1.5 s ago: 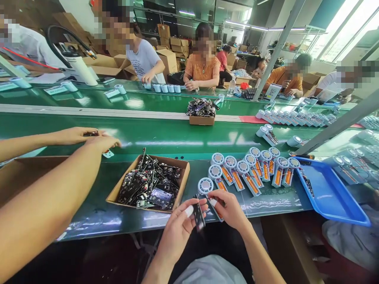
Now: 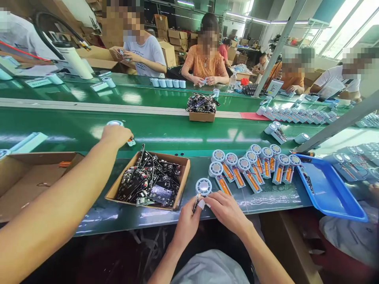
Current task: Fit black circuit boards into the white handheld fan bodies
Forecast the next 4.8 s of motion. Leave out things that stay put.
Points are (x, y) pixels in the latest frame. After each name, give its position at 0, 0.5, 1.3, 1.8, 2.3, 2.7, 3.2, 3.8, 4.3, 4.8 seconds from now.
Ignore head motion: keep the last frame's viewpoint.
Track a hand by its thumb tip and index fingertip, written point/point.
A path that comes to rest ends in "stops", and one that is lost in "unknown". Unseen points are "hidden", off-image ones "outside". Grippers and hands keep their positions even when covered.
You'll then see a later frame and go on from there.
black circuit board: (196, 204) (198, 197) (201, 198) (204, 198) (198, 196) (197, 194) (197, 196) (197, 200) stops
left hand: (204, 200)/(208, 201) (198, 200)/(202, 201) (199, 204)/(205, 201) (201, 202)/(208, 202) (194, 201)/(201, 198) (194, 204)/(202, 200) (201, 199)/(204, 202) (197, 203)/(200, 194) (196, 203)/(204, 196) (195, 207)/(199, 192)
right hand: (208, 204)/(201, 201) (211, 196)/(205, 198) (211, 197)/(204, 199) (213, 195)/(205, 196) (223, 208)/(208, 208) (214, 197)/(209, 200) (206, 201)/(200, 202) (210, 196)/(203, 197) (208, 195)/(200, 195) (216, 205)/(212, 205)

